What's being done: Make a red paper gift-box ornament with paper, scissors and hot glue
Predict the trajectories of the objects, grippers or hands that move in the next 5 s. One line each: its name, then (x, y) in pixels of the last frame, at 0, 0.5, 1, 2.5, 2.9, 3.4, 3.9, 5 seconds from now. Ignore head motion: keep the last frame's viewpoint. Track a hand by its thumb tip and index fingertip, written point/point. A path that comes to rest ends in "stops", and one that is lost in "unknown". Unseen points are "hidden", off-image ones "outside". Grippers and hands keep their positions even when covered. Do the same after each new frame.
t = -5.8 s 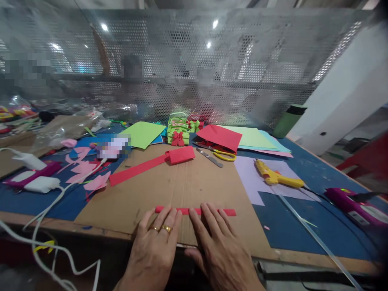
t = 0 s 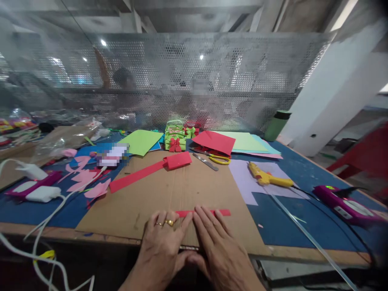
narrow folded red paper strip: (191, 213) (186, 214) (191, 213) (169, 183) (205, 172) (237, 160) (215, 176) (194, 200)
left hand: (196, 245)/(190, 212) (179, 251)/(166, 213) (179, 241)/(179, 215) (167, 180)/(168, 189) (193, 179)/(188, 189) (168, 185)/(168, 194) (202, 185)/(203, 198) (190, 201)/(185, 211)
right hand: (191, 248)/(195, 213) (191, 248)/(194, 214) (199, 246)/(199, 214) (233, 181)/(231, 190) unknown

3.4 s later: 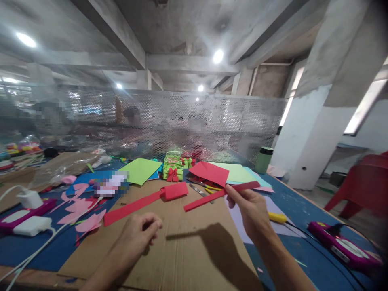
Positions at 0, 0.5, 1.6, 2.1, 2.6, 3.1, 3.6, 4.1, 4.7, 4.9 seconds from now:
narrow folded red paper strip: (221, 194) (206, 207) (189, 231) (184, 228) (192, 224) (198, 221) (190, 221) (165, 236) stops
folded red paper box: (175, 192) (175, 192) (175, 192) (175, 192) (175, 192) (175, 192) (175, 192) (175, 192) (187, 193) (189, 195)
left hand: (164, 218)/(163, 228) (196, 218)/(197, 232) (185, 236)/(180, 248) (148, 237)/(144, 252) (180, 226)/(174, 245) (149, 220)/(148, 231) (179, 224)/(176, 237) (175, 190)/(173, 188) (180, 199)/(178, 199) (186, 197)/(182, 198)
right hand: (219, 188)/(223, 204) (197, 206)/(199, 216) (197, 229)/(194, 235) (210, 214)/(211, 224) (203, 217)/(204, 227) (212, 216)/(211, 225) (201, 214)/(201, 221) (203, 219)/(197, 220) (207, 211)/(202, 216) (207, 204)/(204, 211)

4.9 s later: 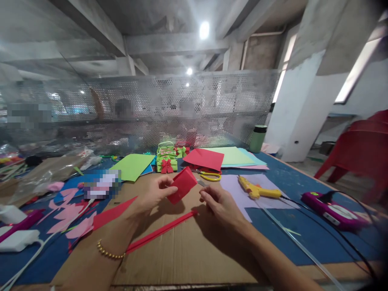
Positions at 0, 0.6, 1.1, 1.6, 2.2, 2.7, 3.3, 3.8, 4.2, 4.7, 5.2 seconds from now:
folded red paper box: (182, 185) (185, 200) (180, 191) (182, 186) (183, 191) (185, 192) (177, 184) (179, 187) (179, 189) (180, 190) (190, 186)
left hand: (179, 188)/(176, 189) (187, 196)/(187, 197) (186, 190)/(186, 182) (184, 185)/(181, 178) (187, 187)/(186, 178) (189, 188)/(190, 182) (180, 179)/(178, 178) (181, 182)/(181, 180) (185, 185)/(184, 184) (185, 188)/(185, 186) (190, 200)/(192, 210)
right hand: (202, 192)/(200, 198) (200, 192)/(193, 191) (199, 189)/(194, 180) (197, 202)/(190, 187) (198, 196)/(193, 191) (199, 198)/(193, 189) (191, 208)/(188, 188) (193, 206)/(187, 191) (194, 201)/(192, 200) (207, 217)/(206, 229) unknown

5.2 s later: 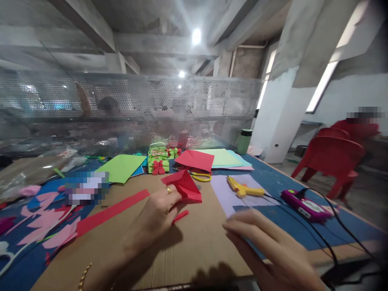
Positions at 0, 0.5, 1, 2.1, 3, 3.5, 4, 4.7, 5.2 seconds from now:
narrow folded red paper strip: (179, 217) (148, 236) (170, 223) (187, 223) (189, 223) (187, 217) stops
folded red paper box: (182, 187) (151, 199) (156, 202) (158, 208) (152, 207) stops
yellow hot glue gun: (243, 190) (243, 190) (243, 190) (239, 189) (282, 190) (213, 229) (190, 234) (186, 235) (185, 235)
left hand: (182, 201)/(184, 211) (145, 210)/(147, 215) (152, 206)/(156, 208) (159, 207)/(167, 198) (151, 235)/(159, 228) (159, 246)/(167, 233) (159, 244)/(166, 235) (152, 244)/(161, 239) (149, 246)/(163, 231)

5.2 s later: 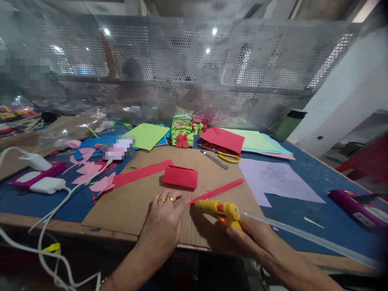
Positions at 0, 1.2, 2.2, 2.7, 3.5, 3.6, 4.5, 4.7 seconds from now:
narrow folded red paper strip: (215, 192) (216, 192) (215, 192) (217, 194) (208, 181) (206, 179) (217, 169) (218, 164)
folded red paper box: (181, 177) (181, 177) (181, 177) (181, 177) (182, 177) (183, 178) (194, 169) (195, 168)
yellow hot glue gun: (220, 211) (223, 211) (283, 182) stops
left hand: (177, 210)/(191, 201) (179, 209)/(191, 202) (177, 209)/(191, 203) (178, 210)/(191, 202) (181, 173)/(186, 165) (188, 167)/(189, 168) (203, 169)/(198, 168) (201, 170)/(196, 170)
right hand: (227, 228)/(225, 236) (227, 227)/(222, 229) (227, 186)/(226, 192) (204, 196)/(202, 198) (208, 195)/(207, 194) (218, 182)/(215, 183) (226, 174)/(226, 174) (225, 170)/(227, 169)

